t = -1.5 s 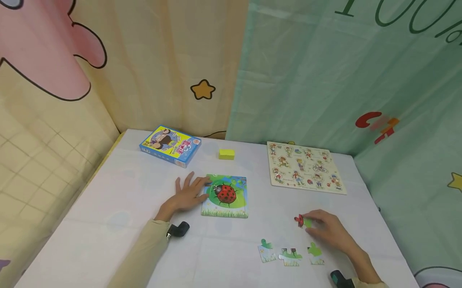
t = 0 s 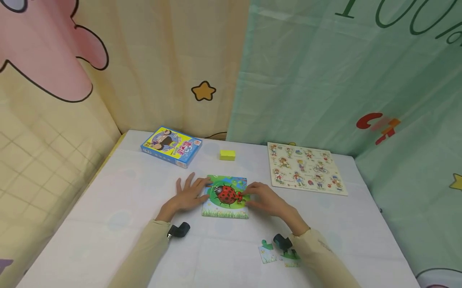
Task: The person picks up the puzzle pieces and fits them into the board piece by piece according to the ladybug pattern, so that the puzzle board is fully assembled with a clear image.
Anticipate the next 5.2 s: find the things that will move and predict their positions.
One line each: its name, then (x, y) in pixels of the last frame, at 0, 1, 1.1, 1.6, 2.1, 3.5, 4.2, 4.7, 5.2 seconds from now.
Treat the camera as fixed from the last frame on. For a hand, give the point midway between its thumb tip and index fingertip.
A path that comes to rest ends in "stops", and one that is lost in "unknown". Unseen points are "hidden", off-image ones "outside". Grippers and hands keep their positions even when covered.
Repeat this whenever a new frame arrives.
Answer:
white puzzle piece with dark green tab: (267, 253) (267, 253) (267, 253) (267, 253) (267, 253) (266, 251) (252, 235) (232, 216) (216, 204)
right hand: (242, 201) (236, 200) (237, 201) (238, 196) (242, 195) (264, 256) (251, 239) (231, 222) (216, 207)

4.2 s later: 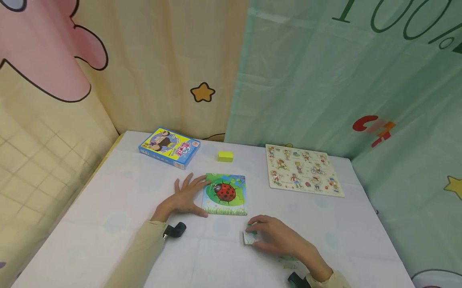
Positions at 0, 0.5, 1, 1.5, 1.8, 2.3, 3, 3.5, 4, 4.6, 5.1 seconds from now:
white puzzle piece with dark green tab: (250, 236) (230, 217) (214, 205) (210, 203) stops
right hand: (249, 240) (230, 223) (215, 208) (210, 206) (210, 206) (210, 206) (214, 209) (249, 225) (273, 250) (279, 259) (280, 263)

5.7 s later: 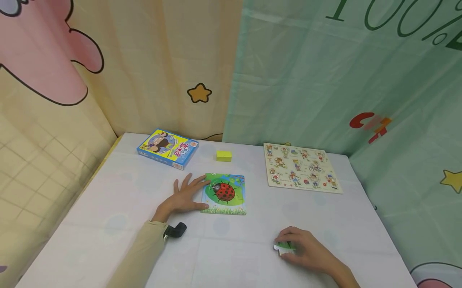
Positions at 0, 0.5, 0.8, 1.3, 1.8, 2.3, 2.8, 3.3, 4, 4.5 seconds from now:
puzzle piece with black ladybug legs: (285, 248) (252, 221) (234, 208) (224, 204) stops
light green and white puzzle piece: (313, 252) (313, 252) (313, 252) (313, 252) (313, 252) (313, 252) (313, 252) (313, 252) (314, 253) (277, 224)
right hand: (276, 253) (246, 225) (227, 212) (217, 208) (216, 209) (221, 209) (270, 237) (303, 250) (304, 255) (271, 226)

